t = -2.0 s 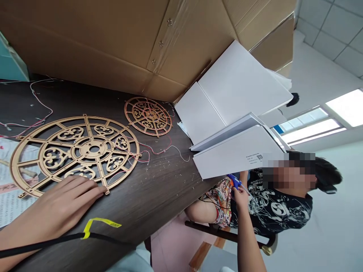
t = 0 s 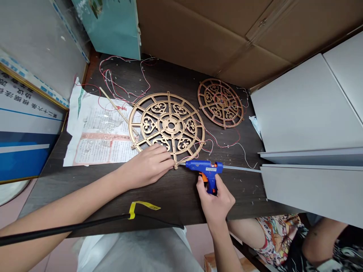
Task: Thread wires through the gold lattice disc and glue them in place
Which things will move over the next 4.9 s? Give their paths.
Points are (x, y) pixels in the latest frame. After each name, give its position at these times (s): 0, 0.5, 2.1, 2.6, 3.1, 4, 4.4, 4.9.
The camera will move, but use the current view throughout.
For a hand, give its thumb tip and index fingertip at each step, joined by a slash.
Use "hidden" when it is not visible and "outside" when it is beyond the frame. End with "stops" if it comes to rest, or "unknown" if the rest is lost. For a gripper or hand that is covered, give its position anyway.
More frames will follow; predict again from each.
blue hot glue gun: (206, 168) (206, 169) hidden (314, 242) (331, 229) (266, 186) (255, 172) (255, 182)

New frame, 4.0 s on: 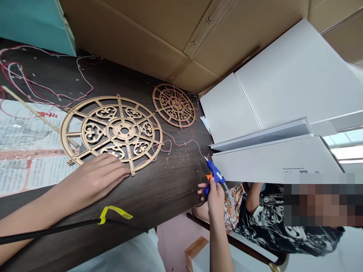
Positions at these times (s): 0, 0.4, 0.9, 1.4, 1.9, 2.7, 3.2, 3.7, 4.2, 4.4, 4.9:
blue hot glue gun: (214, 172) (207, 163) (205, 171) stops
right hand: (211, 177)/(207, 181) (210, 167)/(207, 177) (177, 179)/(177, 181) (139, 172)/(136, 170) (140, 179)/(132, 173) (137, 173)/(136, 173) (140, 179)/(136, 173) (140, 178)/(137, 172) (139, 181)/(137, 175) stops

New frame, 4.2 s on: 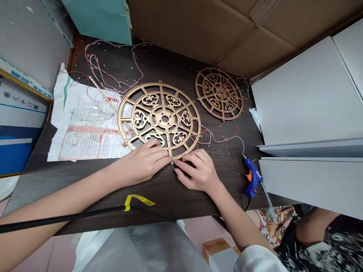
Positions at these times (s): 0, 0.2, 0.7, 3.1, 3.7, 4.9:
red and white wire: (225, 139) (225, 139) (225, 139) (235, 174) (235, 172) (191, 192)
left hand: (164, 160)/(173, 159) (163, 160)/(172, 160) (164, 161)/(174, 160) (157, 163)/(170, 162) (154, 167)/(169, 166) unknown
right hand: (178, 169)/(176, 163) (177, 169)/(176, 162) (177, 171)/(176, 162) (179, 161)/(181, 156) (185, 158)/(185, 156) (213, 207)/(212, 202)

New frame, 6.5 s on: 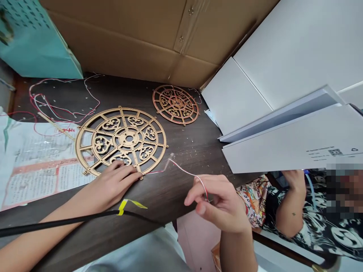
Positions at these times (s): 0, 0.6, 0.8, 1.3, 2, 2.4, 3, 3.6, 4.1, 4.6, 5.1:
red and white wire: (187, 172) (190, 154) (194, 201) (173, 190) (173, 189) (174, 189) (174, 189) (175, 195) stops
right hand: (191, 211)/(186, 208) (191, 125)/(198, 132) (150, 168)/(151, 165) (149, 169)/(149, 170) (150, 167)/(150, 170) (148, 169)/(150, 170) (145, 169)/(150, 170) (150, 173)/(149, 175) (152, 176)/(149, 176) stops

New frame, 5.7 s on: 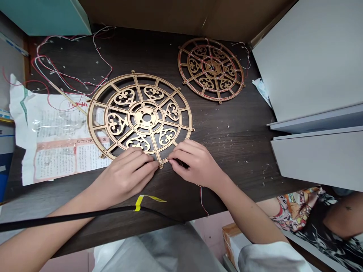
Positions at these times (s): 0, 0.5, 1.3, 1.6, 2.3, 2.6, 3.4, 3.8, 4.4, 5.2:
large gold lattice disc: (146, 118) (146, 118) (144, 118) (143, 118) (142, 120) (141, 121) (138, 121) stops
red and white wire: (201, 192) (200, 192) (200, 194) (200, 194) (200, 198) stops
left hand: (152, 170)/(159, 165) (152, 170)/(158, 165) (148, 171)/(158, 166) (147, 173)/(158, 167) (151, 175)/(158, 170) stops
right hand: (173, 159)/(171, 161) (170, 160)/(170, 162) (169, 165)/(169, 163) (170, 165)/(169, 163) (167, 169)/(165, 166) (168, 169)/(169, 170) (168, 172)/(168, 169) (166, 176)/(165, 170) (166, 169)/(165, 168) (166, 169)/(165, 168)

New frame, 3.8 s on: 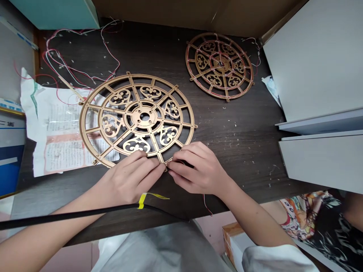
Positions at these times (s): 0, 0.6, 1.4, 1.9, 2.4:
right hand: (172, 172)/(171, 166) (172, 166)/(171, 165) (172, 166)/(171, 165) (172, 165)/(170, 163) (173, 162)/(171, 161)

